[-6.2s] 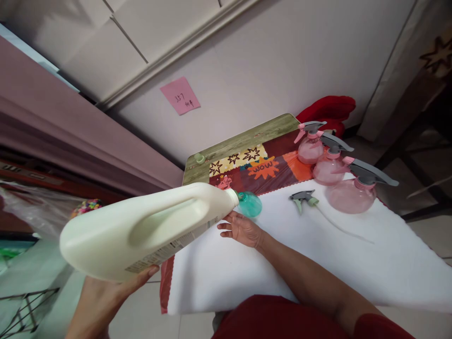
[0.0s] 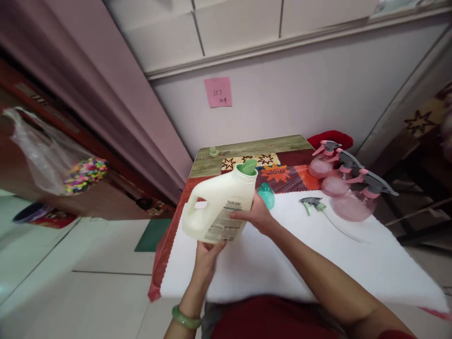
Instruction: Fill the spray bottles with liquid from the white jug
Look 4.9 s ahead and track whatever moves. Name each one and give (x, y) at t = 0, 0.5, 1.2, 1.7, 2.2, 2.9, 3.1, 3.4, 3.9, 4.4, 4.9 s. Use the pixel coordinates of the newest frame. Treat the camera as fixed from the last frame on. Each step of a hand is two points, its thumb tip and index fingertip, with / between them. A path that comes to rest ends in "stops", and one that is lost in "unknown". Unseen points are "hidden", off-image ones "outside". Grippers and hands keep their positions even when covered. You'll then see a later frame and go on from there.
white jug with green spout: (221, 205) (216, 209) (206, 199) (186, 196) (190, 194) stops
teal spray bottle body: (266, 197) (266, 197) (266, 197) (266, 197) (266, 197) (266, 197) (263, 191) (261, 205) (252, 208) (251, 213) (260, 219)
gray and green spray head with tube: (311, 203) (311, 203) (311, 203) (311, 203) (311, 203) (307, 200) (319, 195) (410, 156) (327, 162) (309, 175) (282, 187)
left hand: (223, 239)/(210, 222) (197, 238)/(183, 224) (199, 210)/(192, 205) (185, 206)/(179, 207) (193, 207)/(177, 205) (277, 210)/(255, 190) (275, 204)/(257, 190) (267, 215)/(255, 201) (241, 208)/(250, 206) (239, 209)/(251, 207) (240, 213)/(263, 215)
right hand: (229, 214)/(234, 188) (219, 223)/(224, 188) (320, 218)/(321, 212) (316, 225)/(318, 220) (320, 213)/(322, 208) (312, 207)/(315, 209) (324, 206)/(324, 208) (411, 169)/(380, 171) (322, 169)/(315, 168) (301, 181)/(299, 181) (279, 195)/(275, 198)

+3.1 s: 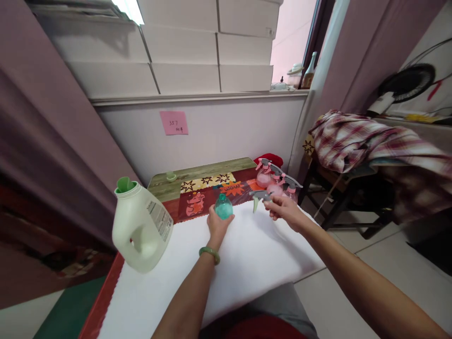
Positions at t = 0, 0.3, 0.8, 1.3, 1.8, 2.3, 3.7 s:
teal spray bottle body: (223, 207) (222, 219) (214, 224) (214, 230) (222, 232) (222, 231) (226, 228)
gray and green spray head with tube: (261, 198) (287, 159) (256, 170) (250, 182) (234, 196) (232, 199) (239, 198)
left hand: (234, 216)/(218, 206) (227, 225)/(216, 216) (203, 225)/(212, 222) (200, 227)/(213, 223) (201, 229)/(224, 228) (201, 229)/(225, 227) (231, 243)/(214, 224)
right hand: (264, 203)/(266, 206) (284, 165)/(278, 170) (253, 174)/(251, 176) (244, 186)/(245, 188) (231, 201)/(230, 206) (228, 206)/(231, 212) (234, 206)/(231, 205)

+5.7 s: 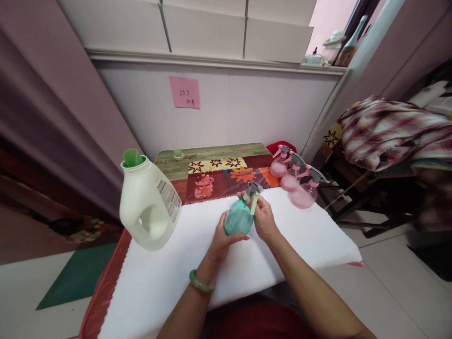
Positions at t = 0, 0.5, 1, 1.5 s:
teal spray bottle body: (239, 218) (239, 220) (271, 196) (269, 178)
gray and green spray head with tube: (253, 193) (248, 187) (280, 176) (271, 162)
left hand: (245, 234)/(237, 214) (236, 231)/(240, 218) (239, 218)/(240, 220) (249, 231)/(246, 228)
right hand: (247, 199)/(243, 195) (235, 230)/(240, 201) (264, 197)/(280, 186) (262, 180)/(278, 170)

